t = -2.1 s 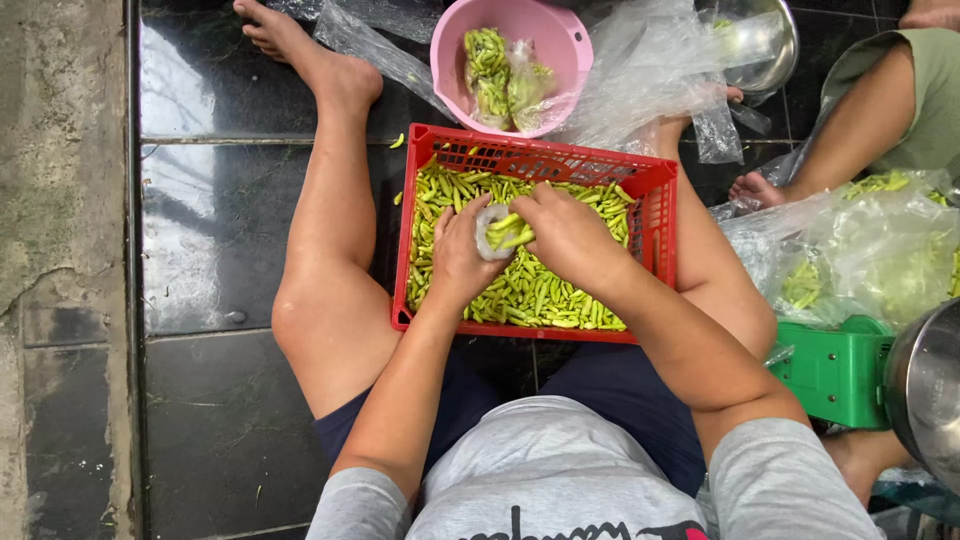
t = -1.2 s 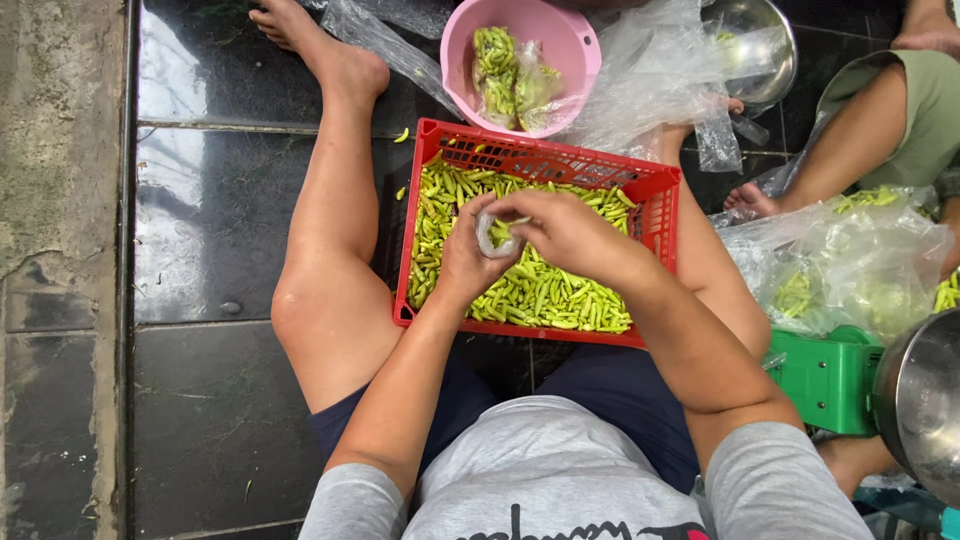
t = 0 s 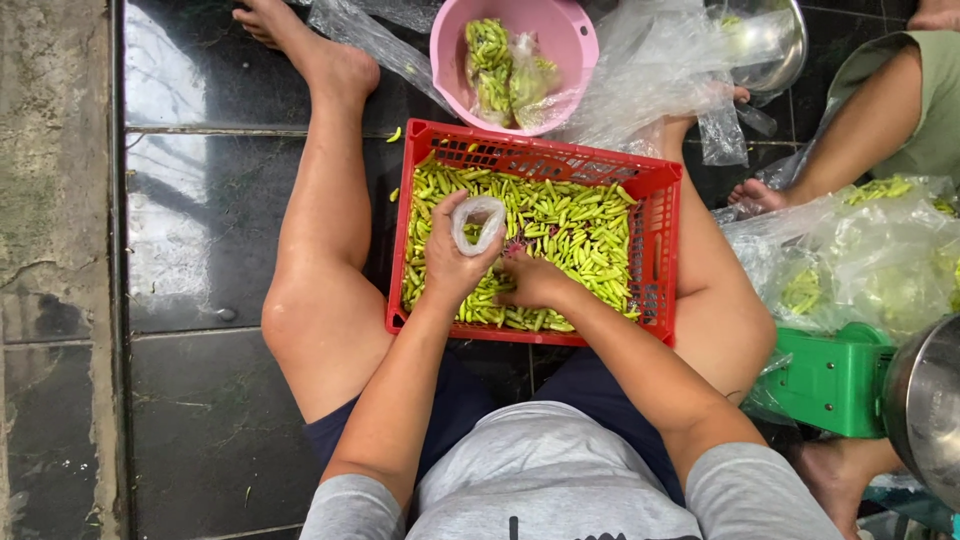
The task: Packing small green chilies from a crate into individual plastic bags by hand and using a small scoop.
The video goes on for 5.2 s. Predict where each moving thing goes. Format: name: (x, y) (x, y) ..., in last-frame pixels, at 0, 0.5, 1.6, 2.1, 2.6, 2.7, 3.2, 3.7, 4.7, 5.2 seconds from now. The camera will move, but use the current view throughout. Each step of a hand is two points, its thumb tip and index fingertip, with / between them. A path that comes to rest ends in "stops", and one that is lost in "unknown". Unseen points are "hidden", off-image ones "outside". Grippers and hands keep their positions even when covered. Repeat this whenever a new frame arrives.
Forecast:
clear plastic bag: (478, 226) (486, 229) (481, 234) (493, 235) (504, 241) (506, 240) (493, 232) (503, 241) (492, 237) (490, 236)
handful of green chilies: (506, 279) (556, 240) (492, 235) (497, 235) hidden hidden hidden hidden hidden hidden
handful of green chilies: hidden hidden hidden hidden hidden hidden hidden hidden (508, 239) (488, 234)
left hand: (505, 233)/(463, 191) (508, 243)/(475, 195) (508, 251)/(472, 194) (521, 255)/(483, 193) (490, 238)/(493, 223) (491, 240)/(493, 222) (485, 238)/(485, 225) (487, 237)/(484, 223) (476, 227)/(474, 223) (475, 226)/(475, 221)
right hand: (494, 302)/(500, 271) (546, 256)/(535, 233) (488, 243)/(485, 218) (507, 220)/(511, 205) (512, 232)/(518, 212) (517, 233)/(518, 213) (492, 263)/(493, 248) (501, 327)/(493, 275) (511, 251)/(504, 226) (500, 231)/(492, 215)

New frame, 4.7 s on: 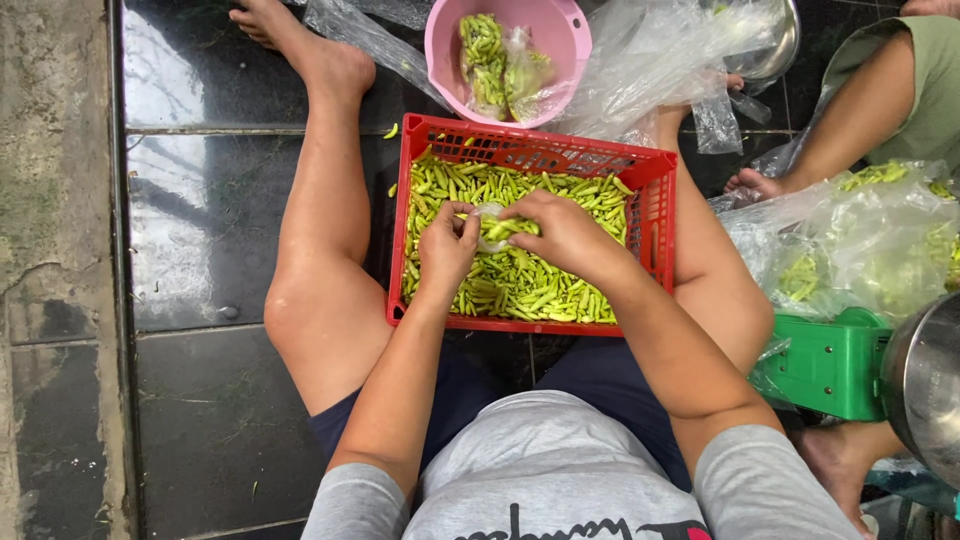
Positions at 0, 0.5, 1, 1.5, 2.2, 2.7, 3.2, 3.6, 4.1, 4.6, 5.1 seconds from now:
clear plastic bag: (492, 228) (492, 227) (490, 227) (501, 222) (524, 231) (542, 238) (543, 233) (542, 237) (524, 253) (468, 192) (523, 281)
handful of green chilies: (509, 228) (488, 224) (490, 227) hidden hidden hidden hidden hidden hidden hidden hidden
left hand: (476, 218)/(474, 214) (475, 217)/(475, 213) (473, 215)/(472, 210) (470, 206)/(474, 199) (519, 267)/(517, 230) (519, 282)/(526, 248) (520, 284)/(522, 252) (533, 282)/(525, 240) (491, 223)/(536, 251) (451, 228)/(491, 265) (531, 317)/(550, 253)
right hand: (512, 240)/(503, 216) (500, 221)/(491, 205) (501, 241)/(502, 213) (513, 215)/(515, 191) (537, 229)/(547, 174) (639, 146)/(660, 135) (662, 160)/(678, 144) (527, 229)/(521, 216) (505, 233)/(493, 235) (541, 249)/(525, 249) (501, 260)/(499, 266)

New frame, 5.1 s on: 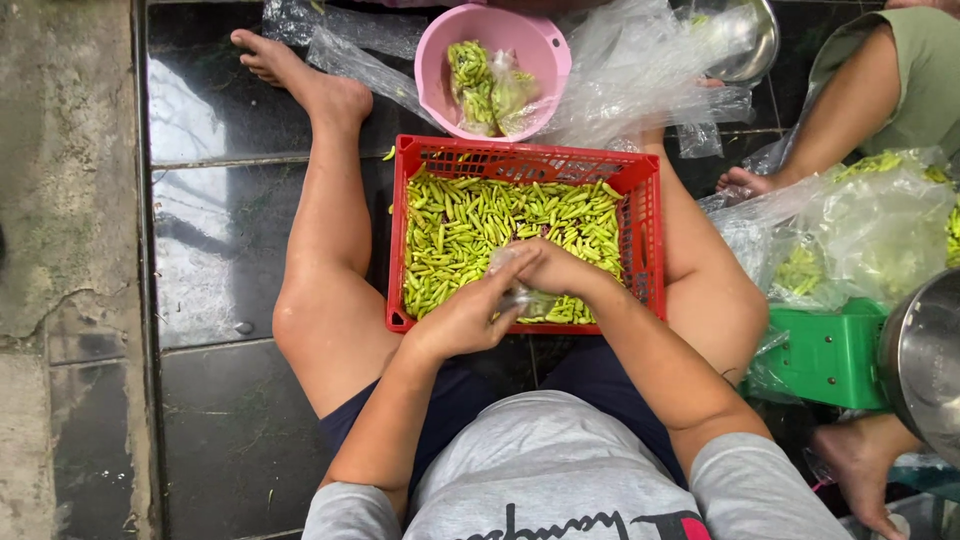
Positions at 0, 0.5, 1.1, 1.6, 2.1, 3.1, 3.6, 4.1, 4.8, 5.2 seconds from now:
clear plastic bag: (518, 285) (516, 294) (525, 325) (543, 335) (540, 339) (529, 127) (458, 80) stops
clear plastic bag: hidden hidden hidden hidden hidden hidden hidden (530, 119) (506, 176) (484, 193)
left hand: (521, 315)/(534, 253) (502, 279)/(464, 232) (525, 322)/(497, 252) (548, 343)/(551, 317) (540, 334)/(532, 286) (468, 228)/(459, 205) (474, 243)/(467, 219) (502, 247)/(471, 206) (480, 232)/(478, 239) (484, 237)/(474, 237)
right hand: (495, 265)/(494, 271) (533, 275)/(519, 269) (546, 338)/(567, 292) (537, 320)/(544, 316) (548, 328)/(550, 323) (533, 128)/(553, 96) (560, 122)/(559, 112) (553, 107)/(564, 105) (497, 258)/(512, 209) (490, 280)/(503, 243)

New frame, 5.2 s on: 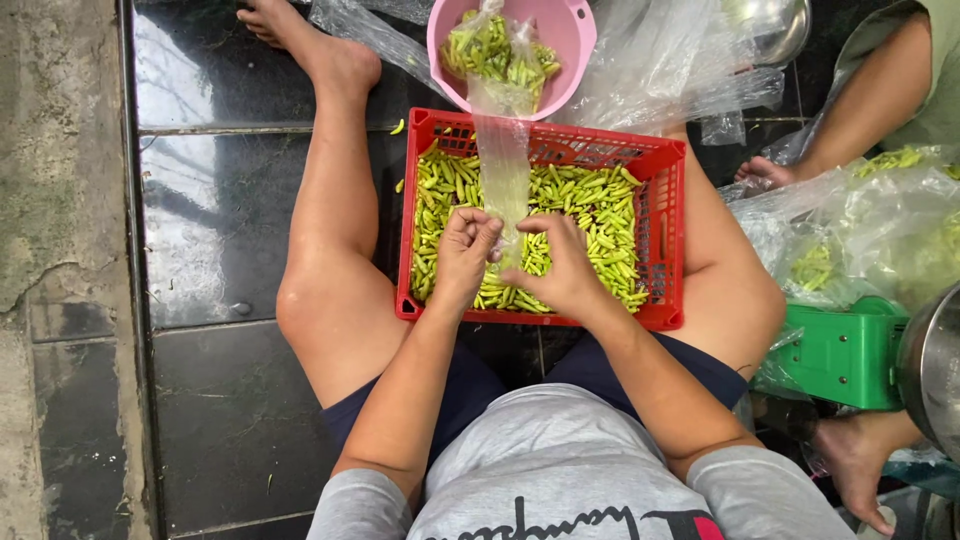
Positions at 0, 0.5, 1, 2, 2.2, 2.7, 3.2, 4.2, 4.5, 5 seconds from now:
clear plastic bag: (502, 172) (523, 199) (515, 216) (536, 212) (518, 213) (541, 258) (533, 240) (533, 249) (529, 274) (492, 236)
left hand: (500, 220)/(489, 220) (521, 245)/(521, 247) (553, 285)/(530, 240) (522, 255)/(522, 232) (536, 266)/(532, 259) (515, 256)/(525, 259) (528, 261)/(522, 244) (529, 258)/(521, 264) (543, 307)/(541, 229) (522, 253)/(483, 199)
right hand: (507, 267)/(521, 228) (533, 243)/(536, 233) (553, 235)/(550, 226) (554, 251)/(551, 239) (551, 250)/(552, 242) (562, 263)/(552, 240) (546, 262)/(554, 238) (544, 263)/(536, 261) (540, 283)/(534, 263) (526, 204)/(524, 182)

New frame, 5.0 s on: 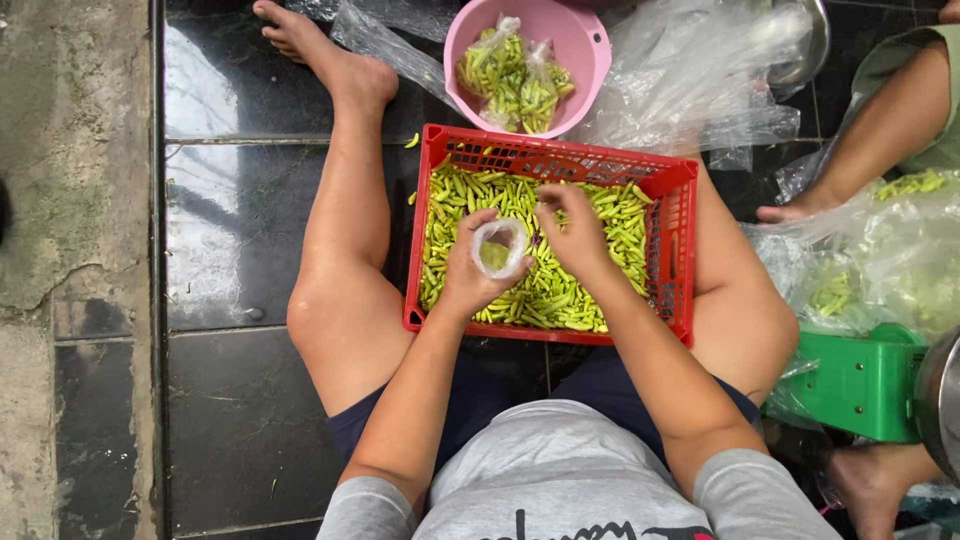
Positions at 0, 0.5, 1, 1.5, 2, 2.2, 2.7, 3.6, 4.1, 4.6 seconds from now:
handful of green chilies: hidden hidden hidden (558, 226) (502, 237) (497, 238) (490, 238) (484, 232) (495, 236) hidden
left hand: (529, 267)/(491, 213) (520, 244)/(472, 198) (519, 243)/(475, 199) (519, 245)/(484, 200) (522, 252)/(488, 201) (523, 252)/(486, 201) (522, 255)/(482, 198) (528, 257)/(481, 197) (529, 261)/(474, 196) (529, 252)/(464, 188)
right hand: (535, 218)/(534, 197) (490, 259)/(488, 231) (496, 284)/(494, 261) (552, 243)/(548, 220) (518, 253)/(499, 223) (499, 261)/(478, 221) (509, 242)/(489, 238) (499, 245)/(488, 246) (498, 245)/(483, 219) (544, 215)/(541, 200)

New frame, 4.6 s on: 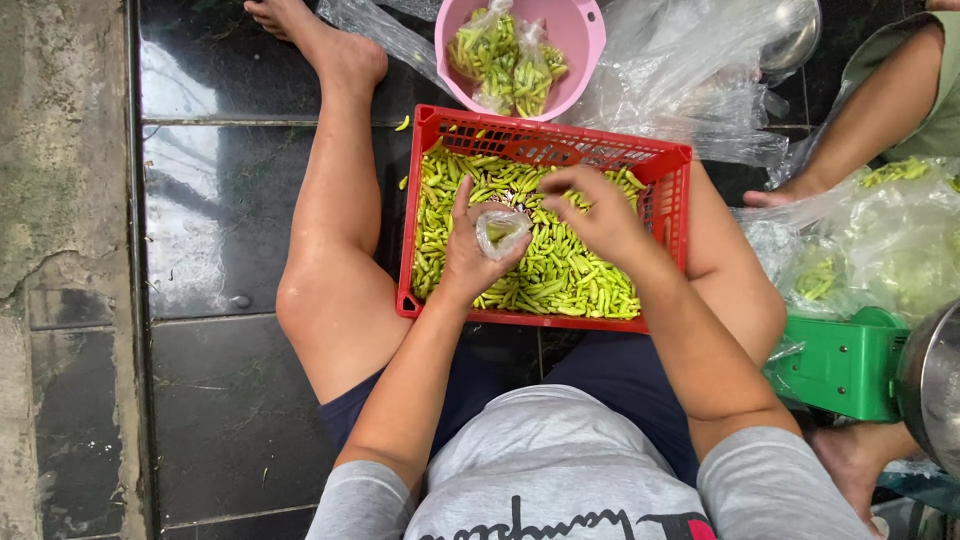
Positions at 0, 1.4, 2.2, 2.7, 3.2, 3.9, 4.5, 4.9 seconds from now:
handful of green chilies: hidden (554, 248) (497, 225) (497, 229) hidden hidden hidden hidden
handful of green chilies: hidden hidden hidden hidden hidden hidden (554, 249) (524, 231)
left hand: (527, 240)/(461, 174) (496, 231)/(491, 224) (471, 215)/(474, 212) (471, 217)/(475, 212) (497, 230)/(489, 216) (488, 210)/(478, 208) (481, 207)/(474, 208) (487, 213)/(479, 213)
right hand: (544, 202)/(541, 186) (550, 258)/(546, 241) (520, 235)/(486, 217) (509, 220)/(497, 209) (521, 217)/(522, 202) (499, 277)/(511, 241) (550, 265)/(540, 244) (530, 248)/(520, 222)

